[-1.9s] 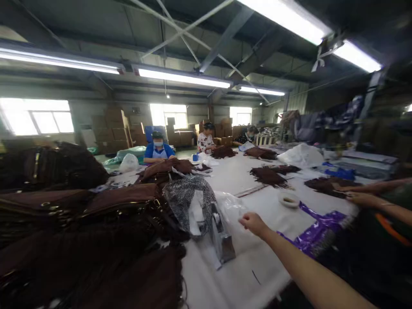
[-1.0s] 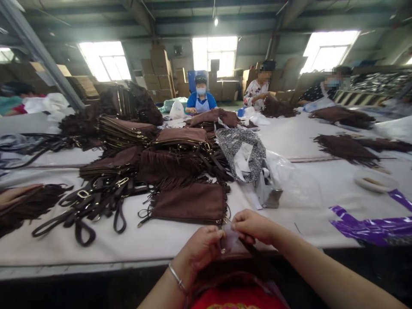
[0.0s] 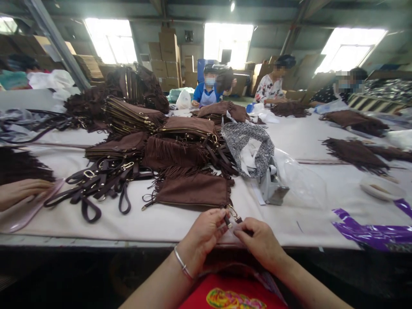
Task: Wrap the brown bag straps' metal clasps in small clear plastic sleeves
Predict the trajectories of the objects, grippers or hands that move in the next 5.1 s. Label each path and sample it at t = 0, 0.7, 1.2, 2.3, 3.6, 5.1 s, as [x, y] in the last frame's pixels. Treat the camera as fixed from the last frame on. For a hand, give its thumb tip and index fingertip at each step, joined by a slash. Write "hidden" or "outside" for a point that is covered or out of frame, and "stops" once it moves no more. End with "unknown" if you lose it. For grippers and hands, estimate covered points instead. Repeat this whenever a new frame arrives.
small clear plastic sleeve: [236, 228] [240, 242] [234, 242] [226, 225] [221, 219] [221, 226]
left hand: [228, 212]/[228, 212] [231, 212]/[230, 216] [233, 216]/[229, 223] [228, 214]/[227, 222] [220, 222]/[222, 227] [222, 219]/[220, 235]
right hand: [237, 230]/[238, 236] [236, 234]/[235, 238] [231, 227]/[233, 234] [231, 217]/[228, 212] [225, 217]/[226, 223] [224, 231]/[226, 235]

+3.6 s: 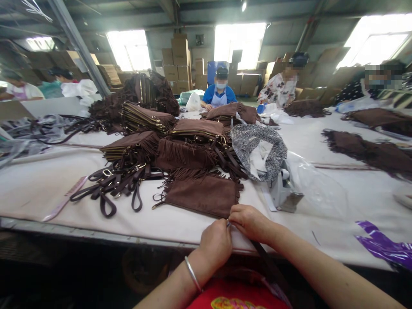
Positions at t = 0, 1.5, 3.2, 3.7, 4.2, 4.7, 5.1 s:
small clear plastic sleeve: [229, 223] [228, 230] [228, 229] [227, 232] stops
left hand: [228, 226]/[229, 231] [229, 222]/[226, 239] [233, 227]/[228, 237] [231, 232]/[233, 240] [227, 235]/[232, 240] stops
right hand: [233, 221]/[234, 227] [231, 235]/[233, 239] [300, 198]/[300, 204] [251, 232]/[257, 245] [227, 230]/[236, 241] [228, 231]/[236, 239] [231, 240]/[232, 245]

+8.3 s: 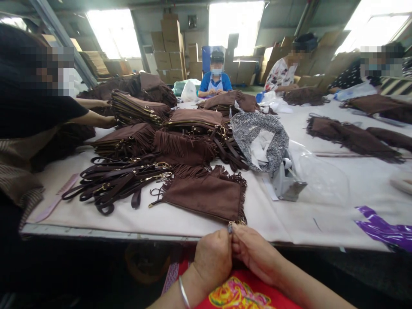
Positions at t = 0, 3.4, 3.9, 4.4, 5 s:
brown fringed bag with wrist strap: [205, 196] hidden hidden hidden [188, 157]
small clear plastic sleeve: [230, 228] [199, 197] stops
translucent white plastic sleeve: hidden [260, 141] [251, 156] [237, 178] [243, 234]
right hand: [232, 228]/[231, 238] [254, 144]/[252, 146] unknown

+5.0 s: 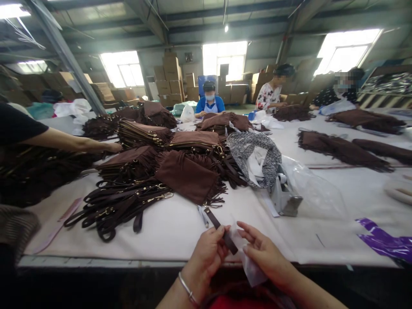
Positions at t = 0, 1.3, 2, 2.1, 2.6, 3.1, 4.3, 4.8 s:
translucent white plastic sleeve: [247, 255] [223, 240] [221, 236] [223, 235] [226, 237] [225, 236] [242, 250] [241, 255]
left hand: [226, 226]/[229, 228] [216, 243]/[221, 248] [216, 244]/[223, 250] [217, 244]/[227, 250] [222, 245]/[232, 254] [223, 246]/[232, 252] [224, 228]/[225, 231] [216, 219]/[217, 221]
right hand: [241, 245]/[237, 225] [214, 215]/[213, 219] [214, 215]/[212, 219] [214, 215]/[213, 219] [215, 215]/[213, 220] [214, 214]/[214, 219] [235, 234]/[244, 242] [236, 245]/[246, 253]

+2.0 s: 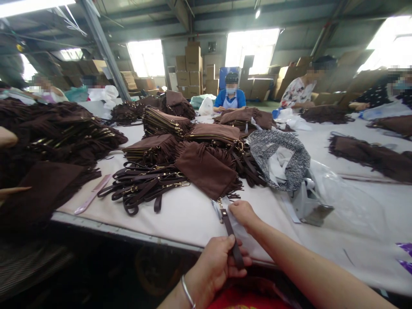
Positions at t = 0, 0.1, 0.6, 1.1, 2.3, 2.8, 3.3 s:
translucent white plastic sleeve: [238, 230] [239, 229] [242, 232] [241, 230] [262, 246] [260, 251] [260, 251]
left hand: [233, 236]/[241, 243] [235, 236]/[244, 244] [239, 238]/[249, 248] [241, 239]/[250, 246] [245, 222]/[244, 226] [238, 212]/[237, 214] [238, 214]/[238, 214]
right hand: [231, 209]/[229, 212] [232, 208]/[229, 212] [232, 208]/[230, 213] [231, 207]/[231, 212] [255, 230]/[264, 240] [255, 241]/[265, 250] [254, 241]/[265, 251]

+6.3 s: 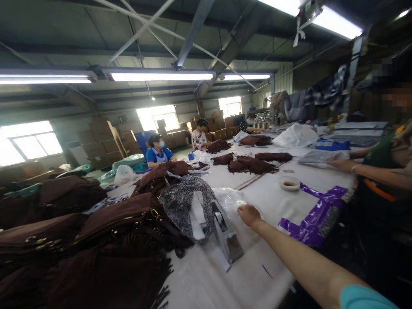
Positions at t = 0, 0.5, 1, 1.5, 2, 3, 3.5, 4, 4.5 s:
small clear plastic sleeve: [237, 206] [217, 270] outside outside outside outside outside outside outside
right hand: [236, 210]/[239, 211] [222, 268]/[229, 277] outside outside outside outside outside outside outside

